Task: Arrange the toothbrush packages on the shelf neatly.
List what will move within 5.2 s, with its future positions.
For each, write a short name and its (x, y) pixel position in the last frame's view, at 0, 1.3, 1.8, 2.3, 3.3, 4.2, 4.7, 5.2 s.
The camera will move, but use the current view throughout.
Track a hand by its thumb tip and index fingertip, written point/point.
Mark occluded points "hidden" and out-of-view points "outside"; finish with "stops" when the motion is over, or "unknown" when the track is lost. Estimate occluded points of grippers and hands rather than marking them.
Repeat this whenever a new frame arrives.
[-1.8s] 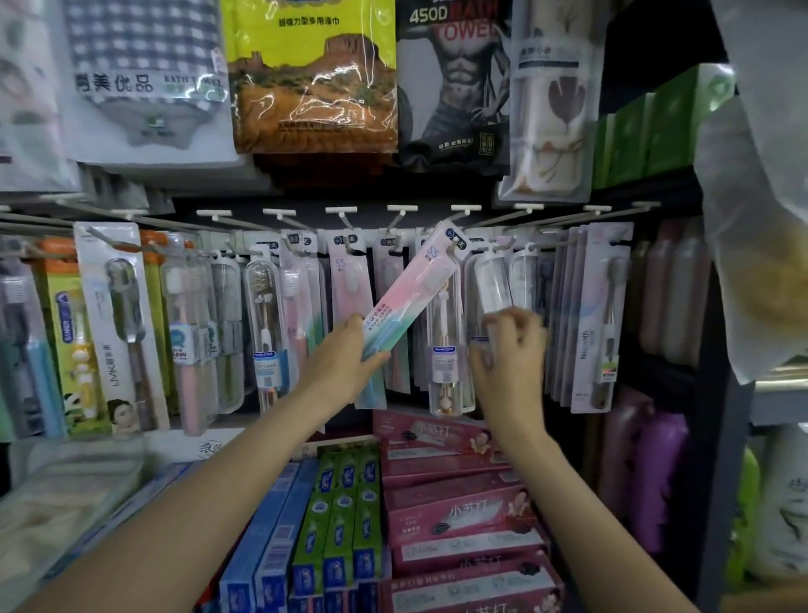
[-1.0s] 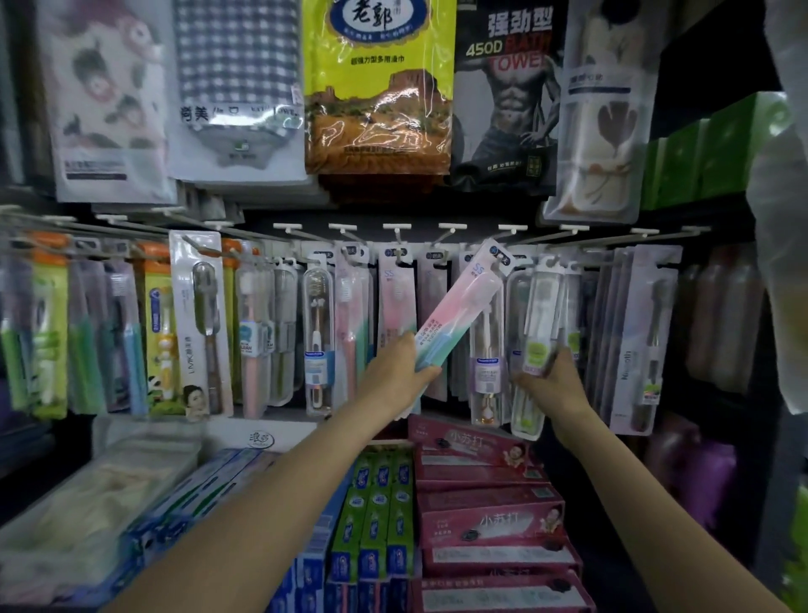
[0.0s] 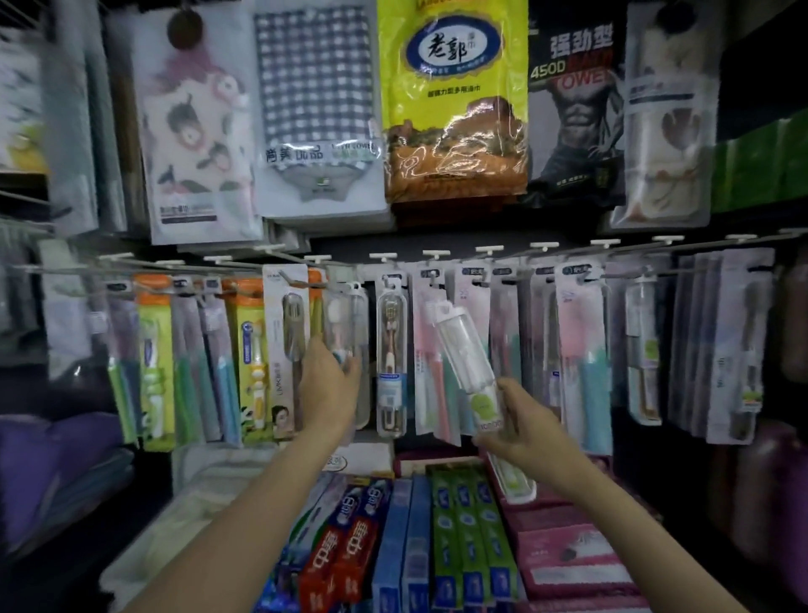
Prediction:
clear toothbrush case with green label: (482, 402) (448, 411) (459, 409) (421, 395) (352, 383) (363, 379) (349, 363) (349, 363)
bunch of pastel toothbrushes in clear cases: (341, 339) (334, 377) (339, 373) (317, 382) (277, 386) (238, 415) (314, 424) (459, 407)
left hand: (352, 350)/(334, 347) (345, 366)/(340, 355) (362, 353)/(342, 343) (347, 365)/(335, 349) (299, 345)/(299, 335) (256, 371)/(243, 352) (335, 377)/(319, 355) (487, 364)/(458, 336)
right hand: (471, 436)/(477, 396) (432, 442)/(439, 399) (442, 440)/(448, 396) (402, 430)/(409, 396) (312, 406)/(322, 383) (328, 340)/(350, 374) (442, 367)/(442, 359) (635, 363)/(656, 354)

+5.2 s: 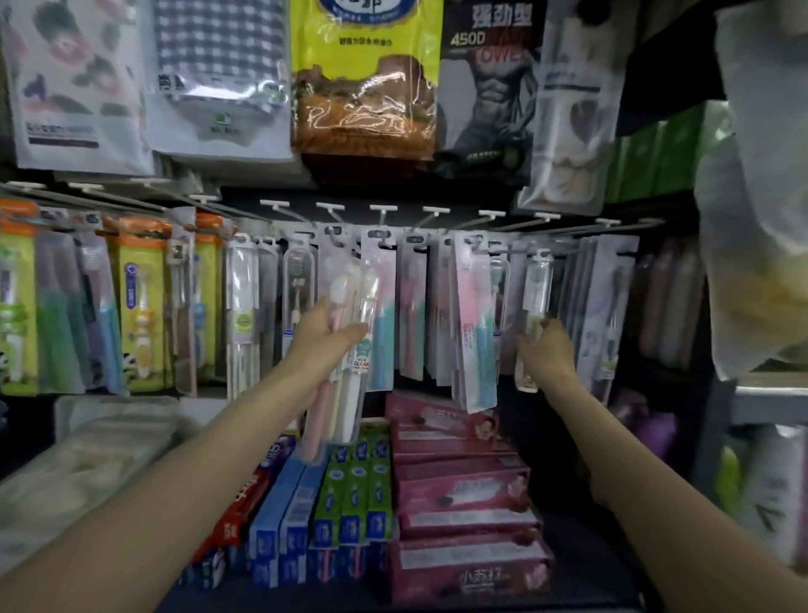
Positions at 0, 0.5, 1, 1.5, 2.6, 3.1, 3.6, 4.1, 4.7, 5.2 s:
clear toothbrush case with green label: (534, 319) (523, 319) (558, 326) (455, 313) (235, 320) stops
bunch of pastel toothbrushes in clear cases: (342, 360) (375, 376) (419, 376) (318, 407) outside outside outside (148, 394) (377, 388) (398, 383)
white carded brown toothbrush: (184, 303) (184, 303) (184, 303) (184, 303) (167, 303) (197, 298) (208, 336) (311, 367) (487, 406) (516, 406)
left hand: (368, 319)/(349, 293) (407, 346)/(392, 328) (453, 346)/(443, 326) (346, 366)/(336, 349) (27, 353)/(5, 344) outside (31, 349)/(32, 325) (172, 350)/(171, 325) (405, 349)/(377, 329) (428, 350)/(408, 332)
right hand: (518, 332)/(539, 326) (502, 333)/(535, 324) (532, 337)/(549, 327) (435, 343)/(452, 308) (171, 323)/(206, 308) (219, 318)/(224, 276) (240, 339)/(230, 311) (346, 386)/(352, 372) (507, 421)/(516, 416) (523, 418)/(520, 407)

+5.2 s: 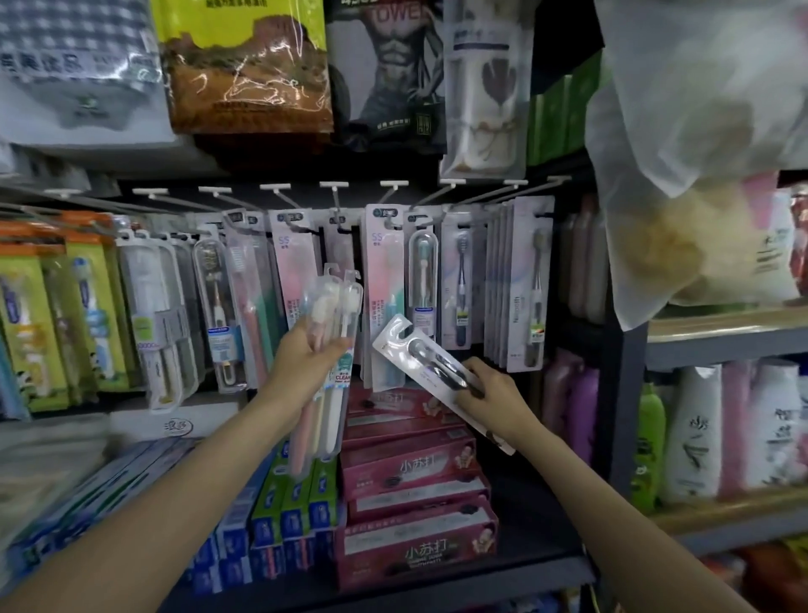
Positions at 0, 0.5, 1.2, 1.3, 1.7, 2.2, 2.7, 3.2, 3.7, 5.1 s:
bunch of pastel toothbrushes in clear cases: (323, 370) (312, 359) (291, 369) (282, 371) (215, 374) (123, 379) (100, 391) (175, 377) (137, 356) (232, 330)
white carded brown toothbrush: (444, 379) (442, 332) (410, 352) (400, 369) (348, 345) (262, 300) (267, 301) (86, 266) stops
left hand: (350, 333)/(331, 317) (334, 322)/(314, 303) (314, 324)/(290, 304) (305, 328)/(273, 308) (231, 328)/(218, 306) (144, 331)/(139, 318) (127, 341)/(112, 330) (187, 330)/(172, 322) (163, 305)/(151, 271) (243, 301)/(249, 288)
right hand: (458, 390)/(454, 379) (454, 337)/(453, 327) (417, 368)/(441, 363) (413, 380)/(424, 375) (372, 343)/(373, 337) (314, 290)/(321, 276) (317, 297)/(331, 290) (186, 294)/(186, 291) (218, 245)/(220, 247) (251, 261)/(239, 256)

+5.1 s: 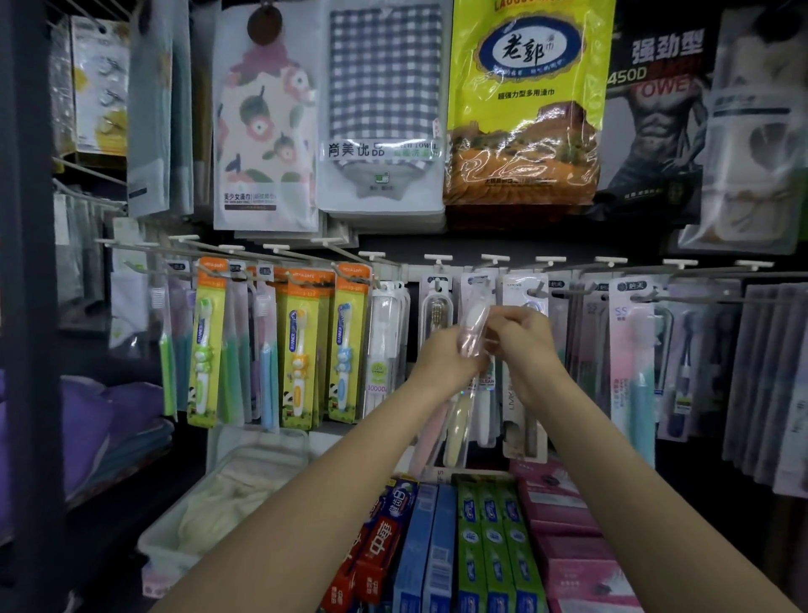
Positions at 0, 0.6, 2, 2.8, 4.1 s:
bunch of pastel toothbrushes in clear cases: (460, 386) (468, 389) (462, 378) (480, 373) (480, 373)
left hand: (485, 362)/(487, 348) (486, 336)/(485, 342) (427, 397)/(416, 354) (248, 406)/(257, 374) (179, 363)/(174, 338)
right hand: (491, 322)/(479, 316) (458, 314)/(484, 293) (450, 329)/(464, 328) (272, 400)/(299, 405) (250, 388)/(228, 355)

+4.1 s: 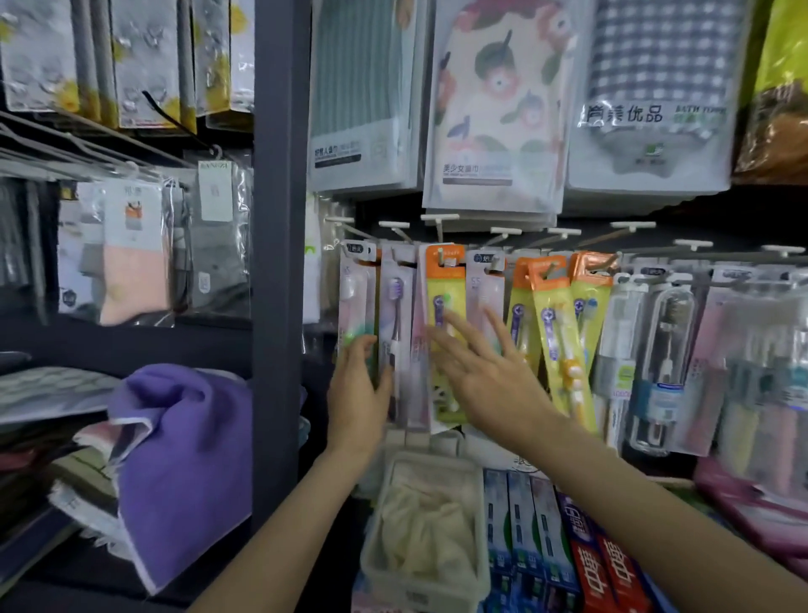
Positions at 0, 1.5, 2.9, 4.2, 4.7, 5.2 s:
lilac carded purple toothbrush: (399, 331) (589, 418) outside hidden hidden hidden
lilac carded blue toothbrush: hidden (414, 328) (414, 328) (414, 328) (397, 326) (406, 339)
left hand: (386, 362)/(372, 333) (421, 379)/(423, 354) outside (387, 471)/(392, 436) (318, 475)/(327, 424) (363, 417)/(358, 368)
right hand: (474, 393)/(445, 354) (581, 407)/(557, 374) outside (479, 391)/(464, 376) (374, 381)/(417, 365) (391, 368)/(422, 316)

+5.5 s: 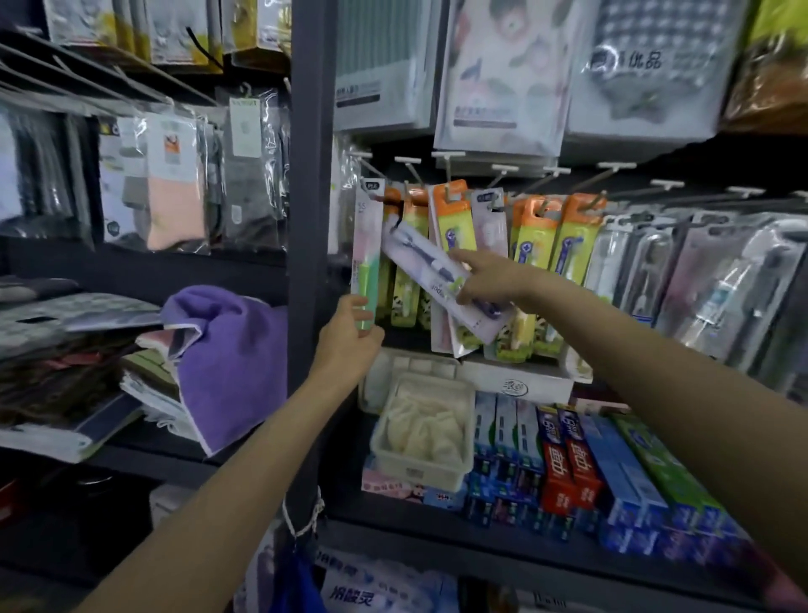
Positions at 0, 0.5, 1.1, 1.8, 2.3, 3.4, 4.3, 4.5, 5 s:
lilac carded blue toothbrush: (442, 281) (515, 328) outside outside outside hidden hidden hidden hidden
yellow pack with green children's toothbrush: (456, 253) (456, 253) (456, 253) (456, 253) (456, 253) (456, 253) (444, 269) (424, 252) (420, 264)
left hand: (376, 325)/(369, 296) (432, 315)/(417, 295) outside outside outside (388, 346)/(399, 314) (351, 308)/(354, 280) (348, 313)/(354, 284) (347, 325)/(354, 297)
right hand: (459, 293)/(443, 248) (546, 348)/(526, 318) outside outside outside (450, 313)/(457, 297) (474, 298)/(460, 257) (441, 284)/(437, 239) (419, 284)/(437, 250)

